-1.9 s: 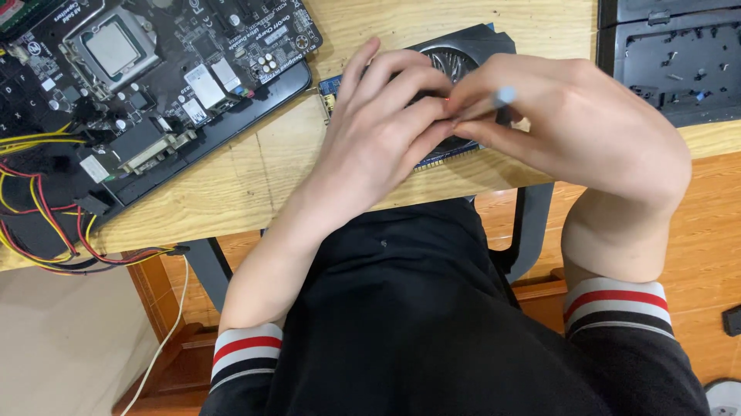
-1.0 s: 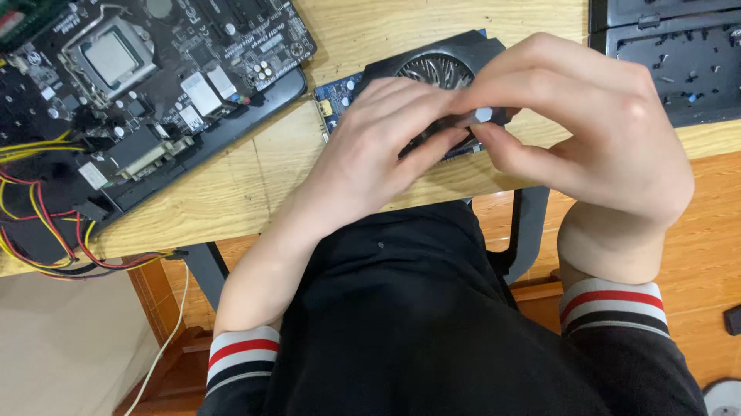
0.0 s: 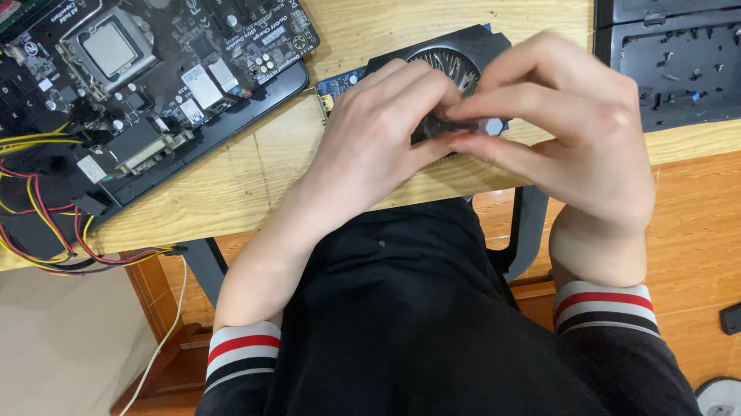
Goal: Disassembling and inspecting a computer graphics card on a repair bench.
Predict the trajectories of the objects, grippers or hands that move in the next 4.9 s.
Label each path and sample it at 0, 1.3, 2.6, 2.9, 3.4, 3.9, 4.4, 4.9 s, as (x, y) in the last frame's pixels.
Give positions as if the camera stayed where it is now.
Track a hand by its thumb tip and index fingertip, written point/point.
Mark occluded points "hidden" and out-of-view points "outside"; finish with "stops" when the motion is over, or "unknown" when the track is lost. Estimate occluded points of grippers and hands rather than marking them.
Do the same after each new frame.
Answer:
silver precision screwdriver: (475, 126) (482, 110) (511, 101) (509, 101) (510, 118) (492, 118) (497, 118) (495, 105)
left hand: (465, 142)/(453, 110) (465, 140)/(451, 105) (409, 123)/(441, 96) (408, 126)/(441, 96) (405, 125)/(441, 98) (401, 128)/(441, 97) (407, 124)/(441, 97) (408, 121)/(441, 96)
right hand: (455, 144)/(463, 87) (463, 125)/(472, 82) (464, 111)/(474, 99) (464, 110)/(472, 99) (467, 127)/(468, 109) (476, 135)/(464, 111) (464, 134)/(467, 106) (467, 128)/(468, 103)

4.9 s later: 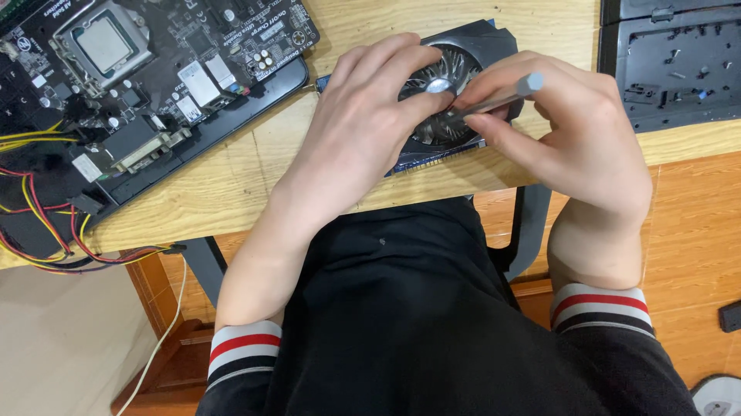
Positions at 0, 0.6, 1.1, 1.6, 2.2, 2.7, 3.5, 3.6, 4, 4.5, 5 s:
silver precision screwdriver: (498, 98) (507, 95) (490, 110) (493, 108) (499, 106) (505, 99) (517, 104) (514, 109) (524, 126) (512, 118) (486, 117)
left hand: (409, 115)/(443, 90) (421, 121)/(439, 95) (423, 123)/(443, 90) (423, 125)/(443, 92) (423, 124)/(443, 91) (422, 122)/(443, 91) (421, 123)/(439, 94) (421, 122)/(440, 95) (418, 123)/(439, 92) (420, 123)/(442, 96) (456, 145)/(459, 111)
right hand: (469, 122)/(470, 96) (473, 116)/(481, 93) (469, 125)/(467, 97) (477, 127)/(483, 76) (472, 117)/(482, 96) (477, 110)/(489, 88) (488, 118)/(503, 87) (488, 119)/(501, 90) (505, 124)/(535, 109) (491, 118)/(503, 98) (477, 129)/(464, 102)

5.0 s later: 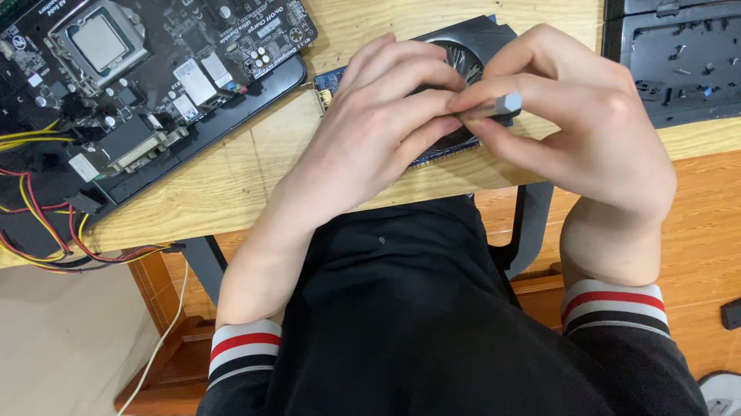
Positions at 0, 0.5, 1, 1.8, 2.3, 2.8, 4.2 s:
silver precision screwdriver: (486, 110) (481, 121) (474, 107) (484, 101) (488, 108) (492, 88) (487, 103)
left hand: (456, 139)/(458, 104) (461, 139)/(453, 112) (464, 127)/(478, 77) (472, 132)/(483, 84) (482, 139)/(461, 91) (432, 114)/(444, 79) (415, 114)/(440, 81)
right hand: (477, 122)/(463, 94) (494, 138)/(532, 117) (494, 105)/(515, 81) (496, 107)/(515, 81) (452, 126)/(475, 80) (472, 97)/(476, 87) (474, 110)/(469, 98)

